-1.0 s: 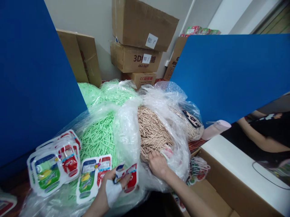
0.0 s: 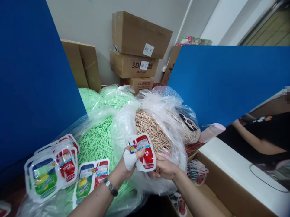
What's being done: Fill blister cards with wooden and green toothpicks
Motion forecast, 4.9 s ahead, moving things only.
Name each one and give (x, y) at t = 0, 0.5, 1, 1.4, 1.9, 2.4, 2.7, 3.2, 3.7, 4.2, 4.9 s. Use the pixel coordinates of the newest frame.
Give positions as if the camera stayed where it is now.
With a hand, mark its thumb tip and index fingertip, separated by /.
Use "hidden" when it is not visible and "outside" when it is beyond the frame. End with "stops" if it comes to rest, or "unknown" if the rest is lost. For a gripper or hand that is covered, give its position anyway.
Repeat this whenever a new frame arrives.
green and red blister card: (143, 153) (137, 170) (125, 178) (125, 178) (130, 183) (129, 182) (125, 182) (125, 172) (124, 171) (122, 169) (112, 170)
bunch of wooden toothpicks: (155, 172) (156, 156) (147, 163) (145, 162) (141, 160) (141, 161) (137, 164) (151, 148) (140, 156) hidden hidden
left hand: (147, 151)/(147, 145) (140, 166)/(134, 166) (130, 171)/(128, 169) (132, 175)/(130, 174) (134, 181)/(135, 173) (132, 178)/(132, 175) (133, 177)/(133, 175) (130, 176)/(126, 175) (129, 173)/(124, 176) (130, 173)/(124, 174) (110, 171)/(110, 168)
right hand: (148, 162)/(148, 164) (153, 144)/(150, 147) (149, 162)/(148, 162) (149, 164)/(146, 164) (132, 163)/(140, 167) (132, 166)/(139, 170) (130, 166)/(139, 172) (150, 143)/(147, 146) (141, 154)/(136, 156) (133, 161)/(131, 152) (111, 161)/(120, 167)

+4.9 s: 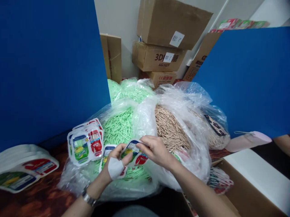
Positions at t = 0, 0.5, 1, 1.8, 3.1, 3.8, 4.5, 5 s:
green and red blister card: (135, 154) (115, 158) (121, 154) (124, 154) (124, 149) (133, 149) (134, 148) (129, 152)
bunch of green toothpicks: hidden hidden hidden hidden (151, 147) (151, 135) hidden hidden
left hand: (133, 155)/(132, 153) (119, 154)/(114, 159) (127, 158)/(123, 163) (128, 159)/(126, 164) (128, 154)/(121, 159) (135, 156)/(132, 162) (135, 157)/(133, 159) (132, 158)/(132, 156)
right hand: (136, 146)/(143, 153) (136, 155)/(133, 149) (150, 168)/(149, 167) (143, 171)/(142, 170) (150, 143)/(145, 144) (146, 138)/(141, 140) (140, 150)/(140, 132) (141, 151)/(135, 138)

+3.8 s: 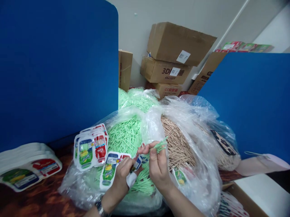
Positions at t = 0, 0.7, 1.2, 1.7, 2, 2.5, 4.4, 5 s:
green and red blister card: (140, 158) (142, 157) (137, 160) (134, 161) (123, 163) (93, 153) (98, 154) (98, 154)
green and red blister card: (113, 169) (113, 169) (113, 169) (113, 169) (113, 169) (115, 173) (158, 171) (169, 177)
left hand: (139, 166)/(136, 172) (139, 167)/(137, 168) (136, 167)/(137, 165) (134, 164)/(130, 165) (117, 162)/(117, 159) (88, 148)/(80, 144) (149, 176)/(145, 173) (162, 184)/(157, 181)
right hand: (153, 148)/(148, 150) (147, 160)/(147, 141) (146, 161)/(141, 147) (143, 159)/(143, 152) (140, 152)/(136, 146) (125, 158)/(127, 155) (155, 172)/(150, 167) (161, 170)/(160, 170)

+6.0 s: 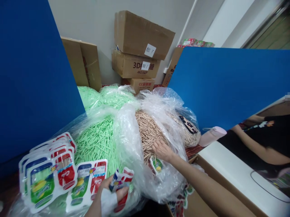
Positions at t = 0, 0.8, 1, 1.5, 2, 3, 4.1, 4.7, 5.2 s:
green and red blister card: hidden (141, 153) (148, 145) (148, 151) (135, 151) (121, 171) (132, 167) (128, 165) (116, 172)
bunch of wooden toothpicks: hidden (165, 159) (163, 172) (156, 175) (154, 166) (158, 153) (148, 152) hidden hidden
right hand: (156, 149)/(154, 150) (159, 152)/(160, 159) (155, 164)/(156, 168) (148, 165)/(146, 170) (148, 154)/(147, 156) (157, 154)/(156, 156) (144, 152)/(139, 152) (137, 157)/(134, 141) (114, 168)/(124, 170)

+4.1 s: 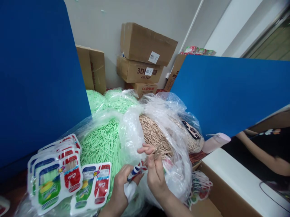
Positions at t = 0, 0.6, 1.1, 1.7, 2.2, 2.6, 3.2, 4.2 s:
green and red blister card: (137, 171) (133, 168) (122, 175) (105, 171) (112, 168) (108, 167) (121, 154) (121, 163)
bunch of green toothpicks: hidden hidden hidden hidden hidden hidden (121, 181) (136, 146)
left hand: (141, 174)/(140, 177) (139, 172)/(137, 166) (123, 178)/(117, 178) (105, 176)/(96, 185) (111, 177)/(104, 185) (107, 175)/(99, 184) (118, 165)/(121, 167) (119, 176)/(116, 182)
right hand: (150, 156)/(145, 156) (143, 160)/(140, 144) (120, 171)/(130, 173) (121, 189)/(121, 191) (126, 191)/(126, 192) (132, 182)/(131, 186) (116, 187)/(121, 193) (130, 150)/(125, 154)

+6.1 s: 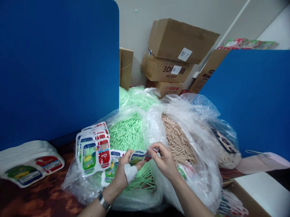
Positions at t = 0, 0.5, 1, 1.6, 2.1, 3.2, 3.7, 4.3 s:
green and red blister card: (141, 157) (126, 165) (94, 158) (96, 160) (105, 156) stops
green and red blister card: (113, 168) (113, 168) (113, 168) (125, 158) (138, 168) (147, 170) (147, 170) (171, 166)
left hand: (141, 161)/(138, 158) (122, 161)/(122, 161) (89, 151)/(84, 149) (92, 156)/(82, 143) (138, 173)/(125, 142) (149, 173)/(146, 175) (151, 173)/(148, 176) (174, 165)/(170, 169)
right hand: (150, 150)/(150, 151) (143, 150)/(137, 149) (127, 162)/(130, 152) (136, 149)/(136, 152) (145, 154)/(143, 156) (181, 156)/(175, 151) (181, 154)/(177, 155) (191, 144)/(185, 147)

